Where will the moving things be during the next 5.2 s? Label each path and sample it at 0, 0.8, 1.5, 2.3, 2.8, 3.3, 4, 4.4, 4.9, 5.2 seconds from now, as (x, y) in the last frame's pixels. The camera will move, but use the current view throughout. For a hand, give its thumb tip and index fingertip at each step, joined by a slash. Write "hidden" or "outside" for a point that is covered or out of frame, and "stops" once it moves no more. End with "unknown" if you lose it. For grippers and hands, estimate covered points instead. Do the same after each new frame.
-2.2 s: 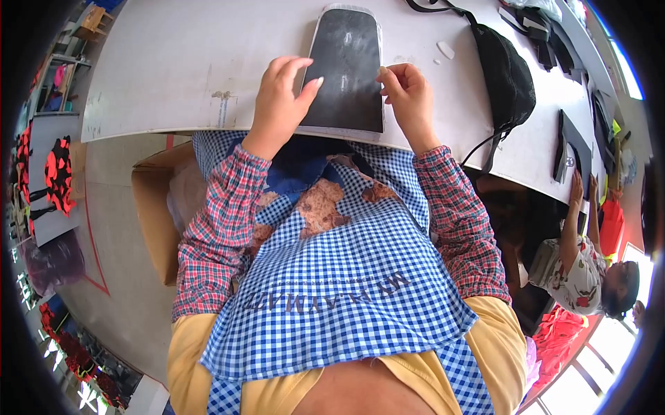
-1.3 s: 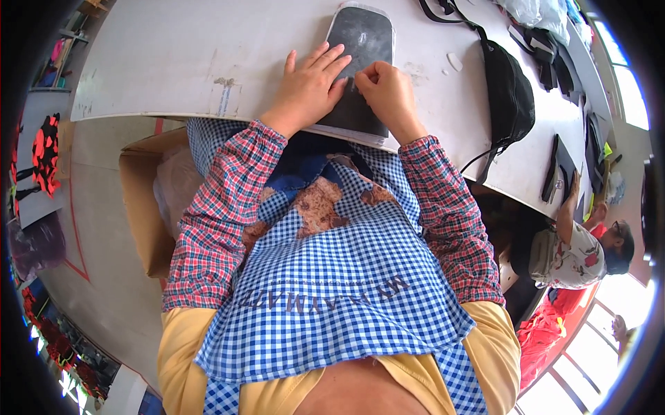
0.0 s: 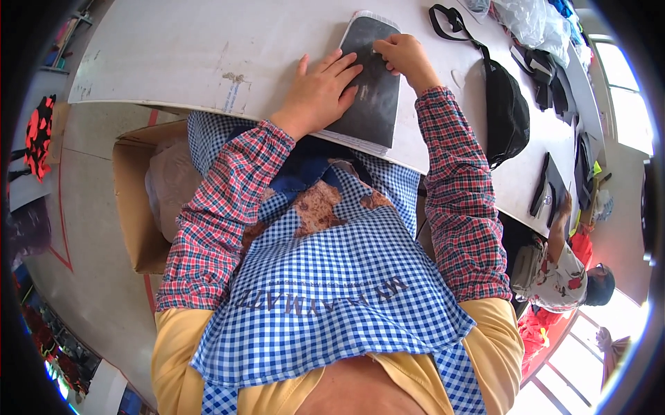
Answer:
black template with two slots: hidden (367, 78) (376, 76) (428, 86) (391, 76) (372, 82) stops
small piece of white chalk: (373, 49) (389, 68) (392, 76) (447, 91) (417, 78) (389, 82) (404, 84) hidden hidden hidden
thin white fabric piece: hidden hidden (349, 76) (368, 79) (315, 82) (182, 169) (182, 187) (166, 189) (177, 184) (170, 183)
right hand: (375, 43)/(379, 54) (394, 68)/(396, 71) (394, 77)/(392, 82) (448, 96)/(437, 91) (422, 81)/(414, 82) (391, 83)/(391, 86) (406, 85)/(404, 88) (411, 83)/(409, 87) (408, 84)/(407, 87) (412, 90)/(410, 92)

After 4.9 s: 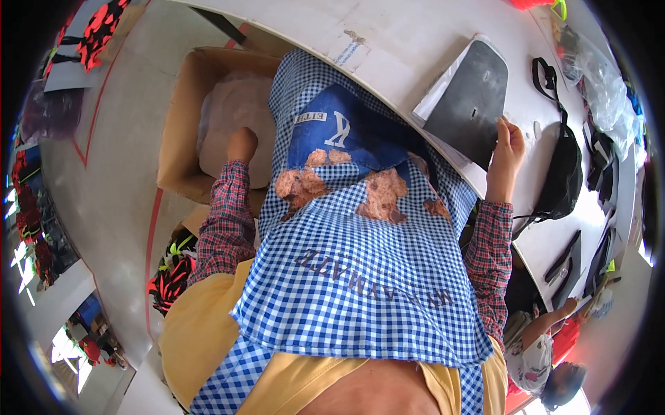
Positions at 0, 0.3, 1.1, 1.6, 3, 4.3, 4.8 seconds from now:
small piece of white chalk: hidden hidden hidden (486, 116) (484, 106) (485, 77) (480, 73)
left hand: (249, 135)/(246, 134) (305, 56)/(307, 46) (433, 137)/(445, 89) (428, 128)/(444, 91) (445, 100)/(456, 78) (452, 105)/(461, 84) (451, 106)/(461, 85)
right hand: (498, 119)/(495, 121) (499, 127)/(496, 127) (488, 123)/(483, 127) (487, 121)/(484, 124) (490, 109)/(486, 113) (487, 78)/(484, 85) (484, 70)/(483, 78)

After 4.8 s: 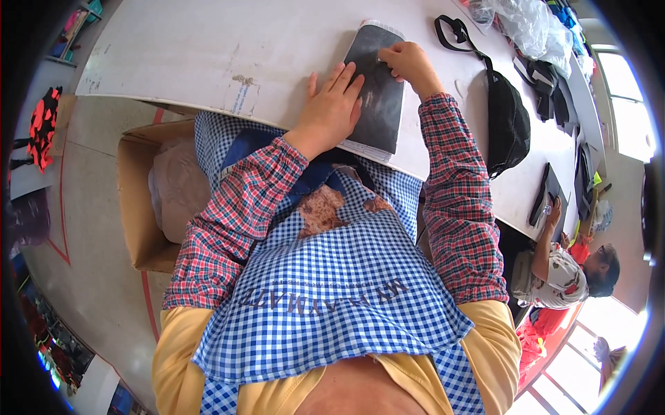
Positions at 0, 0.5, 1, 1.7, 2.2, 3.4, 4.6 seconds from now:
black template with two slots: (376, 88) (374, 89) (374, 83) (425, 89) (408, 111) (392, 100) (403, 99)
small piece of white chalk: (378, 57) (396, 54) (396, 77) (443, 99) (423, 120) hidden hidden
thin white fabric piece: hidden hidden hidden (368, 84) (365, 83) (311, 46) (175, 175)
left hand: (357, 103)/(359, 78) (355, 102)/(359, 78) (353, 101)/(357, 76) (359, 116)/(359, 100) (355, 103)/(353, 100) (257, 74)/(262, 73) (194, 147)/(193, 144)
right hand: (380, 52)/(384, 60) (396, 57)/(398, 62) (400, 79)/(403, 80) (446, 101)/(439, 100) (423, 120)/(417, 123) (415, 115)/(404, 113) (417, 123)/(411, 118)

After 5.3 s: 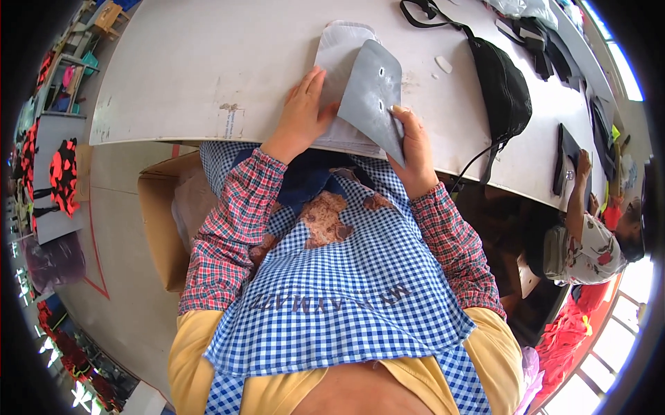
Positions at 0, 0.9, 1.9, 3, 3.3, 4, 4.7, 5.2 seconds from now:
black template with two slots: (374, 95) (360, 83) (346, 83) (346, 83) (346, 82) (350, 82) (353, 82) (355, 85)
small piece of white chalk: hidden (378, 86) (381, 98) (381, 98) (381, 96) (355, 88) (349, 94) (355, 53)
left hand: (334, 106)/(322, 71) (320, 84)/(325, 87) (317, 100)/(308, 91) (316, 103)/(305, 94) (322, 85)/(308, 66) (332, 95)/(335, 74) (337, 97)/(339, 76) (338, 97)/(339, 77)
right hand: (398, 109)/(389, 109) (383, 85)/(382, 91) (382, 100)/(384, 105) (382, 101)/(385, 104) (382, 100)/(385, 103) (357, 88)/(360, 92) (349, 90)/(357, 92) (356, 51)/(361, 58)

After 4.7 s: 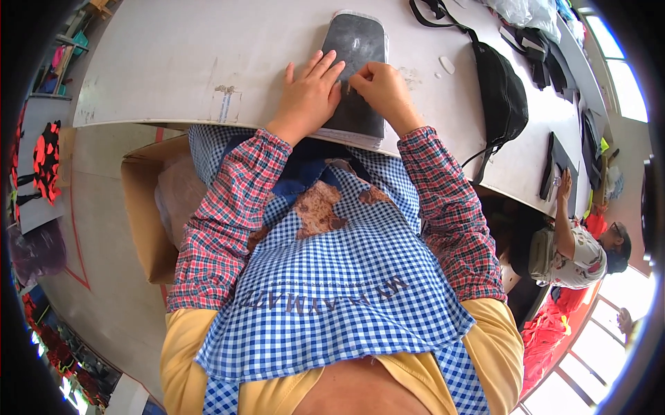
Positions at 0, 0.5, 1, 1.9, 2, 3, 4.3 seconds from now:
black template with two slots: (354, 73) (357, 76) (356, 74) (354, 72) (354, 71) (353, 66) (367, 109)
small piece of white chalk: (349, 84) (359, 44) (357, 42) (376, 57) (371, 63) (357, 67) (386, 107)
thin white fabric piece: hidden hidden hidden hidden hidden (316, 110) (348, 69)
right hand: (350, 80)/(358, 83) (360, 42)/(364, 50) (355, 39)/(362, 45) (378, 61)/(382, 63) (374, 65)/(375, 68) (360, 70)/(357, 75) (389, 109)/(371, 105)

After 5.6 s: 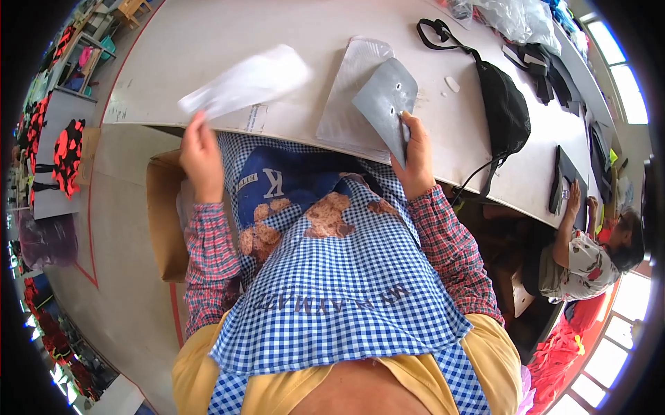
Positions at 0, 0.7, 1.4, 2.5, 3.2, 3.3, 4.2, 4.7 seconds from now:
black template with two slots: (388, 104) (401, 100) (372, 102) (361, 94) (363, 93) (362, 93) (366, 94) (368, 95)
small piece of white chalk: hidden hidden hidden (390, 100) (387, 97) (379, 98) (361, 107) (376, 67)
thin white fabric piece: (247, 82) (210, 211) (200, 197) stops
left hand: (206, 127)/(203, 117) (235, 220)/(233, 220) (282, 112)/(275, 93) (337, 143)/(336, 114) (348, 103)/(350, 81) (346, 103)/(350, 83) (348, 106)/(353, 86) (349, 106)/(353, 87)
right hand: (407, 114)/(397, 117) (411, 119)/(405, 116) (400, 99)/(397, 104) (392, 101)/(394, 103) (389, 98)/(390, 103) (381, 97)/(382, 104) (363, 104)/(370, 106) (376, 64)/(378, 71)

